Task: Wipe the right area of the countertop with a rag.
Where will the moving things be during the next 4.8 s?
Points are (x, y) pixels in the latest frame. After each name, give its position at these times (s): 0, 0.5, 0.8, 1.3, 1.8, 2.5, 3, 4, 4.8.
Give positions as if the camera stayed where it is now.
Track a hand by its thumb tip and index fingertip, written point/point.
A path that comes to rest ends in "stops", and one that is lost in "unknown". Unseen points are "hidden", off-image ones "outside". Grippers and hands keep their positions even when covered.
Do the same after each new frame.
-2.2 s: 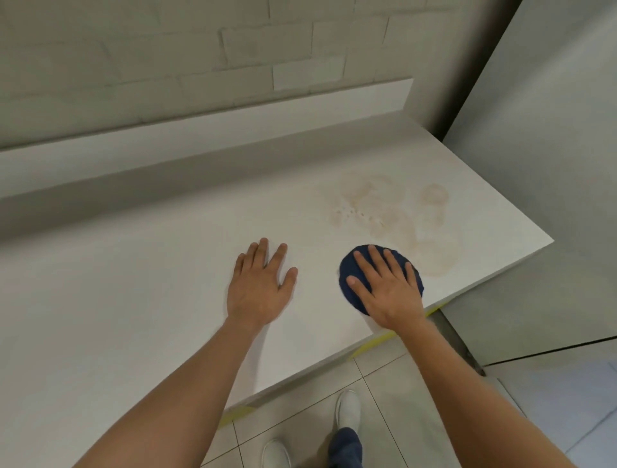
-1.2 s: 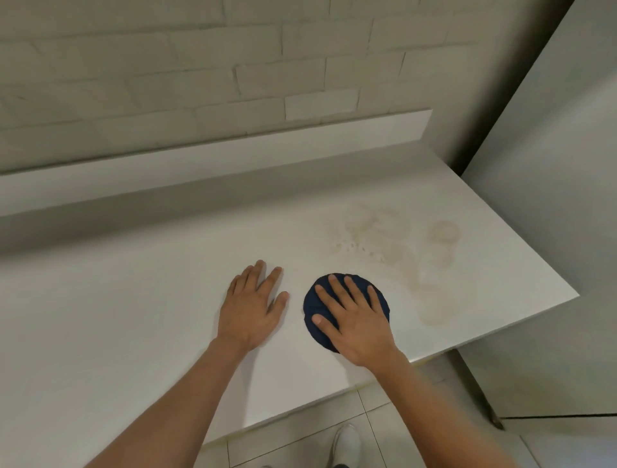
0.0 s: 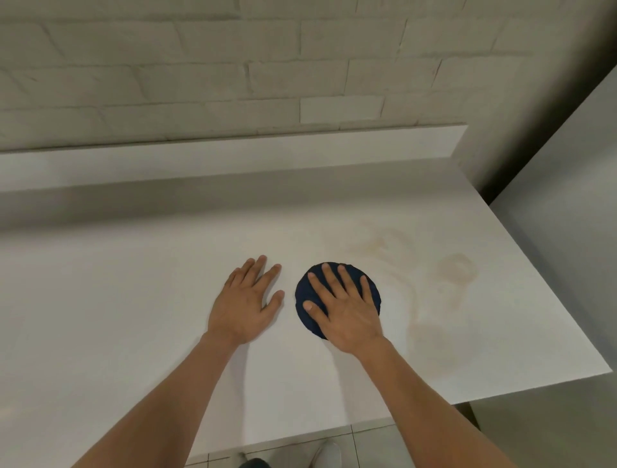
round dark blue rag: (337, 301) (334, 292) (303, 329) (340, 288) (290, 306) (223, 335) (242, 305) (268, 239) (305, 243)
left hand: (278, 290)/(273, 263) (271, 282)/(271, 257) (244, 282)/(248, 257) (244, 284)/(249, 260) (244, 281)/(251, 259) (214, 343)/(213, 305) (246, 307)/(253, 276) (273, 240)/(275, 217) (328, 245)/(325, 223)
right hand: (310, 301)/(314, 273) (306, 287)/(315, 261) (273, 325)/(284, 295) (313, 278)/(327, 257) (285, 293)/(296, 270) (239, 347)/(252, 314) (261, 317)/(272, 286) (285, 241)/(291, 221) (358, 276)/(366, 255)

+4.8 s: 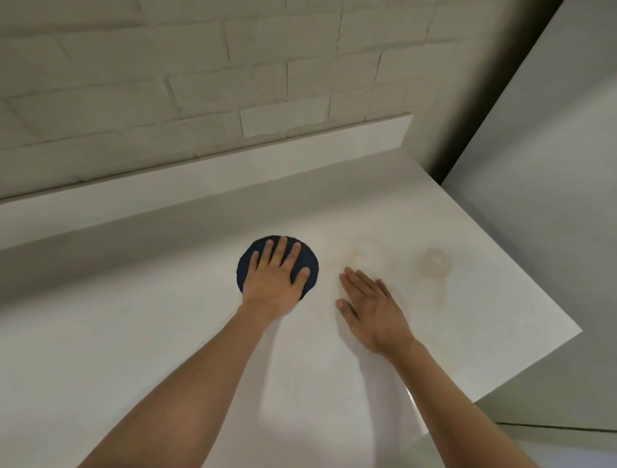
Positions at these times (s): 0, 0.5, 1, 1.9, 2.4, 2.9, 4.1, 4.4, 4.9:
round dark blue rag: (278, 270) (296, 271) (302, 278) (287, 289) (271, 312) (333, 347) (411, 380) (400, 363) (434, 347)
left hand: (304, 269)/(295, 243) (322, 269)/(310, 243) (329, 273)/(312, 248) (317, 283)/(298, 257) (300, 307)/(286, 278) (367, 349)/(352, 311) (320, 350)/(302, 312) (325, 352)/(303, 311) (326, 352)/(302, 312)
right hand: (343, 297)/(345, 271) (371, 298)/(370, 273) (372, 299)/(369, 272) (387, 316)/(380, 287) (408, 336)/(401, 307) (412, 339)/(404, 310) (377, 378)/(380, 336) (366, 359)/(374, 321) (401, 342)/(406, 308)

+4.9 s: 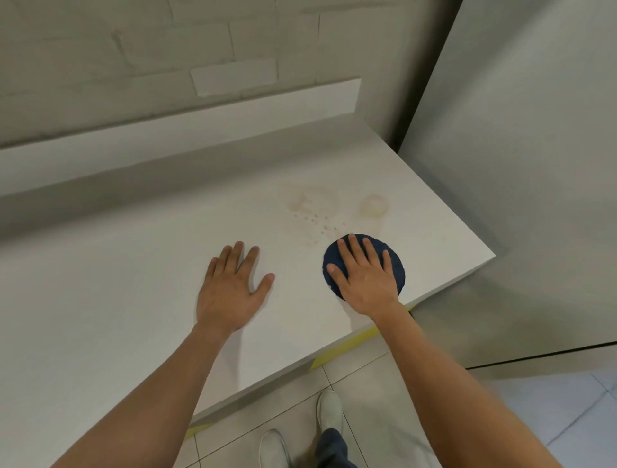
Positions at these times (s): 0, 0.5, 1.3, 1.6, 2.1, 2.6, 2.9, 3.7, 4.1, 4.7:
round dark blue rag: (363, 269) (375, 272) (351, 250) (346, 275) (306, 258) (302, 260) (263, 271) (248, 243) (256, 218) (250, 202)
left hand: (268, 274)/(251, 246) (267, 273)/(251, 245) (268, 272)/(252, 245) (269, 273)/(252, 244) (260, 265)/(245, 239) (298, 264)/(288, 237) (258, 276)/(250, 248) (244, 246)/(240, 219) (252, 220)/(245, 197) (261, 190)/(243, 180)
right hand: (334, 265)/(343, 240) (346, 272)/(348, 246) (322, 249)/(326, 226) (320, 282)/(313, 254) (278, 262)/(277, 237) (322, 262)/(318, 246) (277, 272)/(279, 249) (261, 247)/(267, 223) (268, 220)/(271, 201) (291, 191)/(293, 176)

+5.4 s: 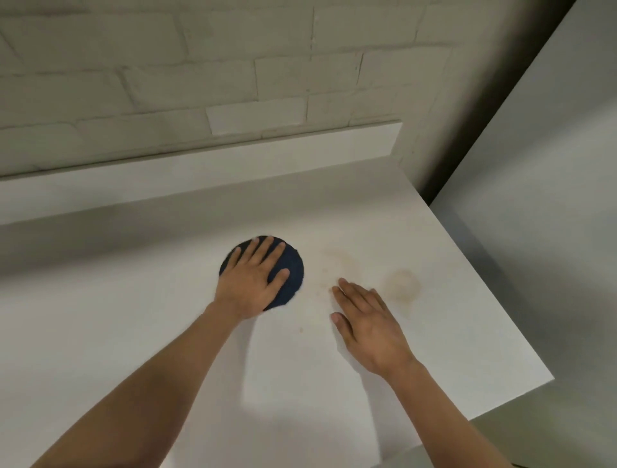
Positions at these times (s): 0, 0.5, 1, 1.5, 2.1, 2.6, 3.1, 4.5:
round dark blue rag: (261, 273) (267, 279) (249, 298) (267, 316) (303, 376) (335, 400) (356, 406) (407, 324)
left hand: (283, 269)/(278, 243) (289, 276)/(285, 250) (271, 294)/(266, 266) (292, 313)/(281, 283) (269, 350)/(264, 311) (259, 354)/(256, 316) (262, 358)/(257, 318) (298, 311)/(286, 279)
right hand: (338, 312)/(336, 288) (350, 320)/(348, 293) (352, 323)/(349, 295) (353, 321)/(348, 295) (326, 345)/(326, 320) (293, 404)/(306, 356) (315, 406)/(326, 359) (374, 324)/(376, 291)

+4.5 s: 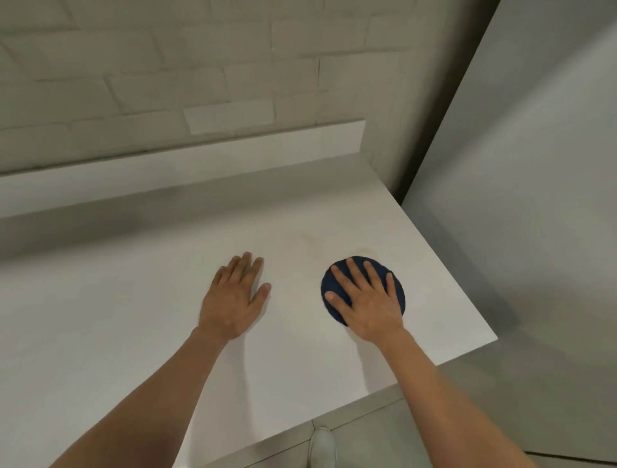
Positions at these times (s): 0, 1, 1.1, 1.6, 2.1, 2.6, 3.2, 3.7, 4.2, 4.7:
round dark blue rag: (363, 292) (351, 282) (355, 266) (306, 252) (299, 233) (230, 239) (240, 231) (257, 257) (265, 280) (328, 249)
left hand: (264, 283)/(256, 258) (264, 281)/(255, 257) (264, 281)/(255, 258) (269, 265)/(268, 242) (288, 241)/(287, 219) (215, 251)/(212, 232) (228, 241)/(226, 221) (241, 269)/(242, 248) (248, 291)/(253, 262) (313, 258)/(317, 234)
right hand: (333, 293)/(337, 266) (324, 287)/(324, 260) (328, 266)/(331, 242) (312, 256)/(316, 240) (310, 244)/(314, 228) (242, 248)/(242, 230) (251, 239)/(254, 221) (267, 272)/(270, 252) (275, 302)/(283, 278) (338, 264)/(342, 245)

